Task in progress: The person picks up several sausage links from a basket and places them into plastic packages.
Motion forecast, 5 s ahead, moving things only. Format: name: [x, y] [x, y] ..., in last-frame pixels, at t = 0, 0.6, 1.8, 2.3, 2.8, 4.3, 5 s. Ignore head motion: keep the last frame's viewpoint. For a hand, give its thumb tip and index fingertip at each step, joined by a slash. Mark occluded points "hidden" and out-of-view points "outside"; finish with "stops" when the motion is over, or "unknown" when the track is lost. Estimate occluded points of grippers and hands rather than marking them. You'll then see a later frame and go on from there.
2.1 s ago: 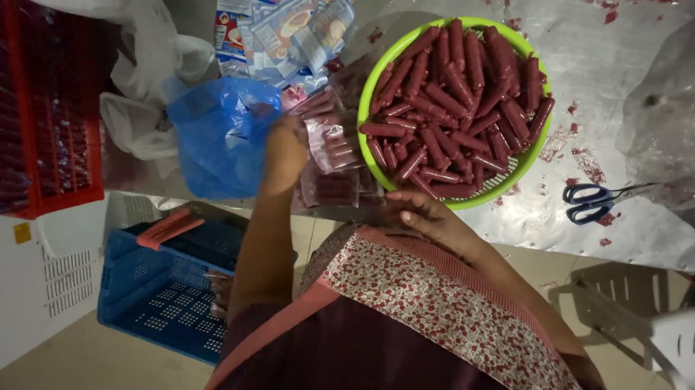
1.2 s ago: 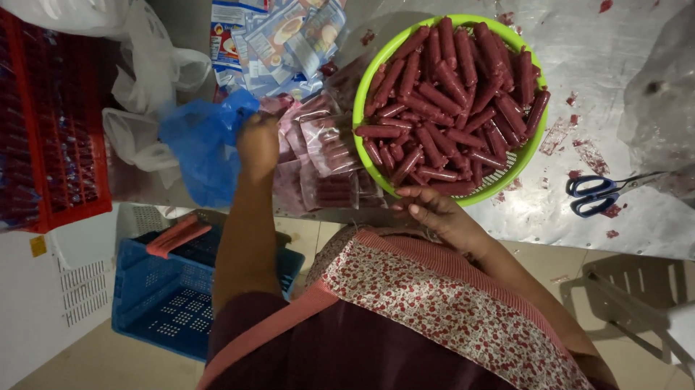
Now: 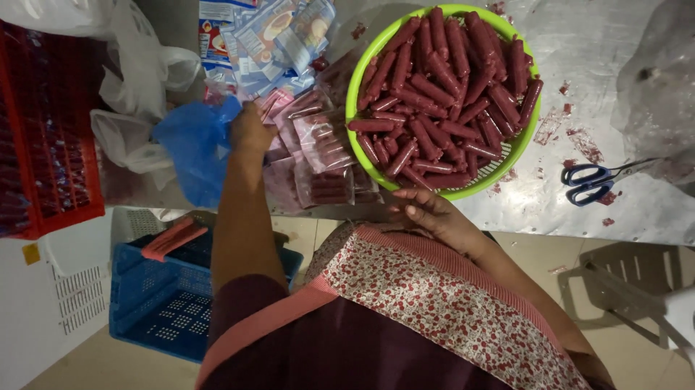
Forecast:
blue plastic bag: [198, 147] [193, 144] [217, 141] stops
pink plastic package: hidden hidden [403, 185] [398, 178] [416, 172] [499, 163] [595, 156]
left hand: [277, 128]/[257, 113] [262, 123]/[258, 117] [367, 167]/[380, 177] [379, 161]/[397, 172] [390, 153]/[401, 142] [393, 127]/[382, 103] [458, 124]/[424, 81]
right hand: [408, 204]/[396, 188] [412, 199]/[399, 184] [431, 163]/[418, 162] [408, 178]/[402, 160] [422, 161]/[429, 163] [529, 141]/[521, 145] [649, 138]/[630, 125]

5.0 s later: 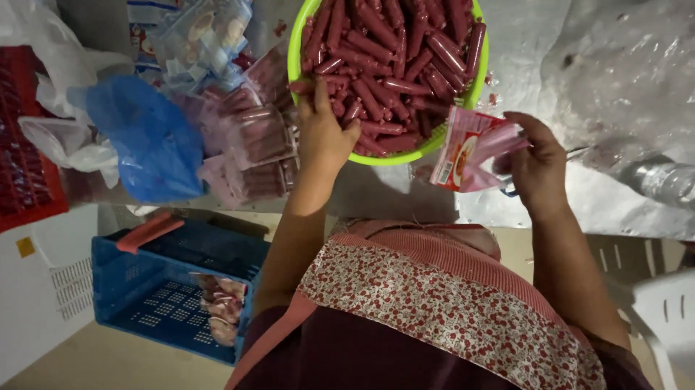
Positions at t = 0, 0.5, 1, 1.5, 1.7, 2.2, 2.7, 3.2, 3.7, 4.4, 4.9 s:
pink plastic package: [475, 151] [455, 154] [442, 116] [386, 120] [382, 135] [382, 142] [377, 138] [387, 127] [357, 126] [379, 126] [388, 135]
handful of red sausages: hidden [339, 99] [327, 141] [364, 187] [365, 187] [363, 159] [373, 145] [377, 147] [374, 147] [376, 134] [388, 142]
left hand: [357, 121]/[320, 79] [358, 118]/[344, 81] [345, 151]/[325, 105] [376, 207]/[373, 155] [379, 202]/[380, 148] [370, 178]/[374, 125] [377, 153]/[376, 132] [380, 134]/[379, 122] [347, 127]/[356, 117] [349, 158]/[346, 125] [372, 153]/[360, 132]
right hand: [515, 133]/[506, 120] [495, 141]/[484, 114] [466, 103]/[448, 77] [406, 113]/[384, 86] [384, 124]/[374, 109] [380, 121]/[370, 112] [380, 122]/[369, 112] [368, 140]/[358, 125] [401, 135]/[382, 62] [395, 120]/[382, 108] [402, 160]/[371, 121]

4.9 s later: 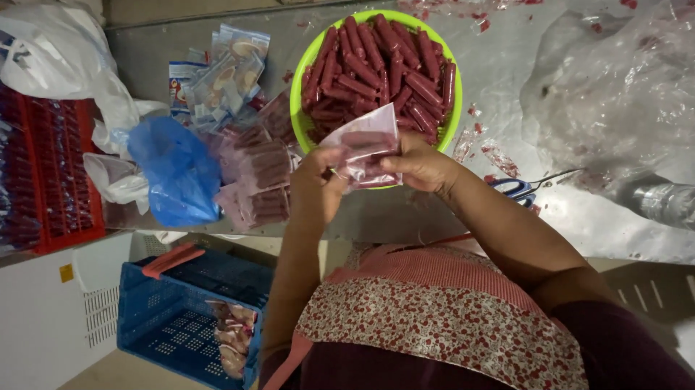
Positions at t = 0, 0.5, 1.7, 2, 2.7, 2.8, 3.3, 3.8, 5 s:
blue plastic bag: [177, 171] [177, 171] [177, 171] [179, 167] [181, 182] [180, 181] [155, 174] [154, 166] [170, 168]
pink plastic package: [364, 147] [367, 162] [270, 139] stops
handful of red sausages: [365, 154] [372, 167] [273, 140] stops
pink plastic package: hidden hidden hidden hidden hidden hidden [199, 149] [217, 160] [315, 197]
left hand: [356, 167]/[346, 149] [333, 158]/[303, 135] [256, 142]/[252, 133] [227, 153]/[228, 144] [237, 163]/[227, 155] [239, 161]/[227, 160] [169, 158]/[174, 158] [189, 165]/[181, 155] [238, 175]/[239, 164]
right hand: [374, 167]/[351, 138] [383, 147]/[376, 147] [277, 203]/[283, 191] [290, 196]/[288, 191] [293, 202]/[294, 200] [299, 203]/[300, 203] [310, 208]/[309, 202] [307, 217]/[305, 210] [325, 188]/[328, 185]

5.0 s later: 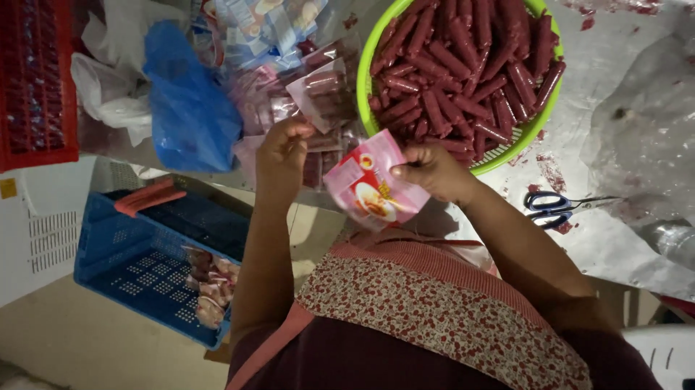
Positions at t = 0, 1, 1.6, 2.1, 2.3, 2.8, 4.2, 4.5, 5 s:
pink plastic package: [375, 182] [516, 170] [532, 188] [526, 190] [526, 191] [530, 194] [514, 114] [512, 114] [491, 115]
handful of red sausages: hidden hidden hidden hidden hidden [489, 110] [475, 151] [471, 140] [475, 126]
left hand: [302, 143]/[309, 131] [436, 147]/[446, 125] [436, 123]/[444, 100] [456, 136]/[464, 124] [455, 129]/[467, 119] [493, 116]/[506, 104] [481, 182]/[488, 137] [474, 173]/[482, 120] [472, 149]/[471, 106]
right hand: [390, 175]/[391, 172] [554, 165]/[555, 152] [559, 180]/[555, 172] [552, 180]/[549, 174] [553, 183]/[549, 175] [557, 184]/[551, 179] [520, 113]/[517, 99] [510, 114]/[505, 103] [498, 115]/[493, 101]

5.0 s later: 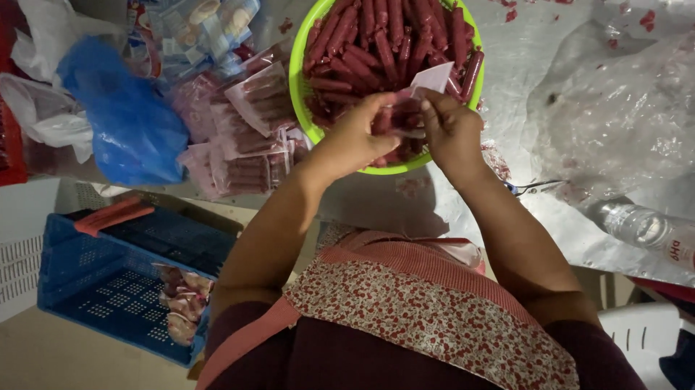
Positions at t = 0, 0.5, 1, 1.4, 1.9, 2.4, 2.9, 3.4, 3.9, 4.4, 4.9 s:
pink plastic package: [415, 106] [409, 109] [397, 135] [411, 129] [404, 136] [398, 149] [385, 170] [374, 177] [229, 110] [279, 106] [279, 106]
handful of red sausages: [400, 117] [401, 125] [395, 145] [411, 138] [404, 146] [399, 155] [387, 177] [373, 184] [229, 115] [285, 108] [285, 108]
left hand: [398, 140]/[396, 99] [398, 128]/[400, 104] [379, 140]/[397, 112] [386, 168]/[405, 112] [371, 160]/[374, 106] [362, 163]/[363, 138] [350, 136]/[352, 129] [359, 160]/[351, 159] [196, 97]/[203, 102] [234, 93]/[229, 80] [203, 104]/[196, 95]
right hand: [423, 105]/[417, 92] [413, 106]/[405, 93] [430, 132]/[440, 97] [412, 167]/[400, 129] [405, 156]/[401, 121] [404, 155]/[396, 127] [406, 150]/[386, 150] [388, 146]/[367, 155] [322, 194]/[316, 178] [312, 182]/[312, 172] [306, 177]/[304, 168]

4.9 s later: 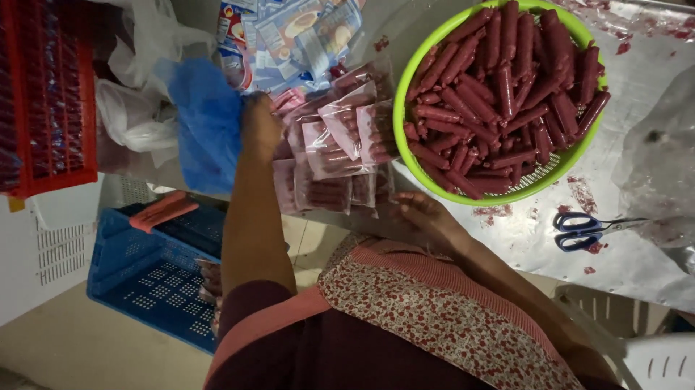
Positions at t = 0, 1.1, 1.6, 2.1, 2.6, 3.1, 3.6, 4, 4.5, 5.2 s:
pink plastic package: hidden hidden [330, 124] [438, 209] [480, 229] [558, 177] [508, 226] [533, 202] [573, 218] [562, 217]
pink plastic package: hidden hidden hidden [423, 215] [418, 222] [404, 195] stops
left hand: [279, 117]/[275, 108] [269, 112]/[267, 100] [282, 133]/[289, 118] [398, 197]/[405, 175] [407, 216]/[397, 195] [408, 203]/[404, 182] [518, 232]/[505, 215] [517, 203]/[514, 193] [460, 102]/[486, 90] [458, 114]/[478, 108]
right hand: [401, 208]/[394, 197] [421, 224]/[413, 215] [451, 193]/[413, 194] [449, 203]/[447, 191] [483, 210]/[480, 215] [580, 172]/[574, 187] [506, 205]/[509, 223] [564, 204]/[572, 187] [594, 209]/[591, 186] [586, 209]/[578, 189]

